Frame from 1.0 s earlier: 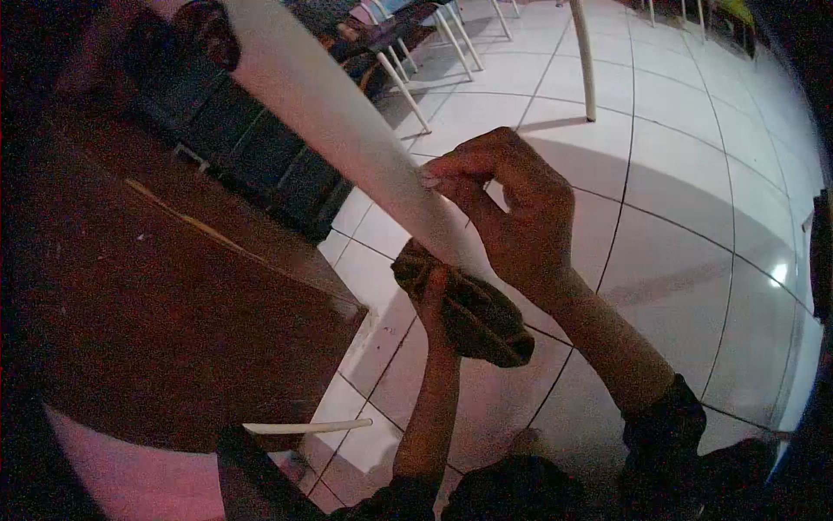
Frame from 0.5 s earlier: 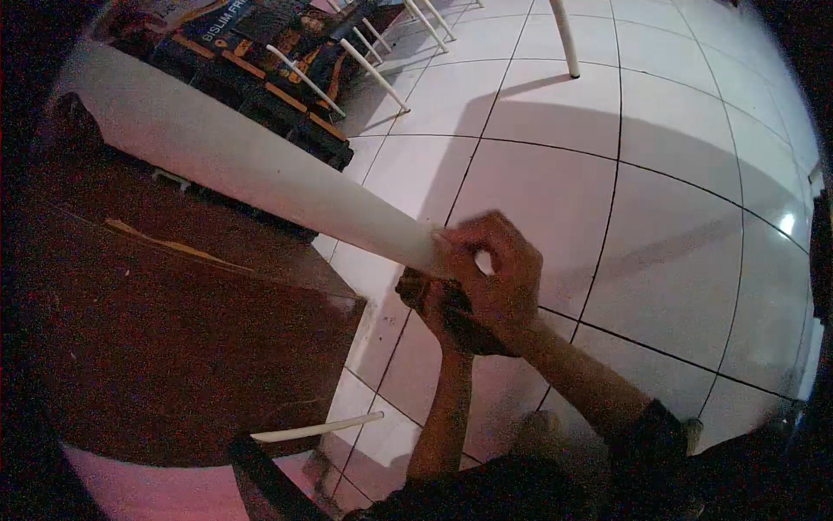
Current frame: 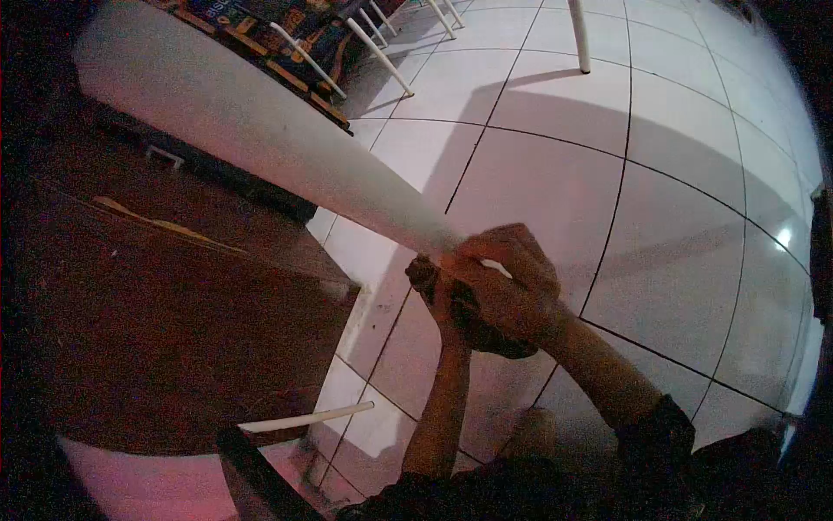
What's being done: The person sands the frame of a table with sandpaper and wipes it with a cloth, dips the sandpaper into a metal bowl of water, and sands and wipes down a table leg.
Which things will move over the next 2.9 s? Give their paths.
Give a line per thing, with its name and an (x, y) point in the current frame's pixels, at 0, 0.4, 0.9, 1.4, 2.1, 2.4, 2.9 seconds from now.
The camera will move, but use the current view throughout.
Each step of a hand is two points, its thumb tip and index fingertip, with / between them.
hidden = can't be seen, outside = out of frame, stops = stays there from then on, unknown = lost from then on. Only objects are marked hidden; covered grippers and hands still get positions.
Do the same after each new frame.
dark striped cloth: (461, 307) (464, 311) (464, 313) (473, 310) (480, 298) stops
small piece of sandpaper: (446, 254) (432, 227) (424, 231) hidden hidden hidden hidden
left hand: (444, 272)/(437, 265) (444, 268)/(440, 263) (446, 271)/(442, 266) (453, 264)/(439, 251) (468, 258)/(454, 246) (466, 263)/(451, 246) (474, 262)/(458, 244)
right hand: (451, 275)/(435, 264) (444, 257)/(430, 237) (440, 264)/(422, 249) (465, 291)/(445, 271) (451, 281)/(440, 274) (457, 275)/(455, 267) (439, 258)/(425, 257)

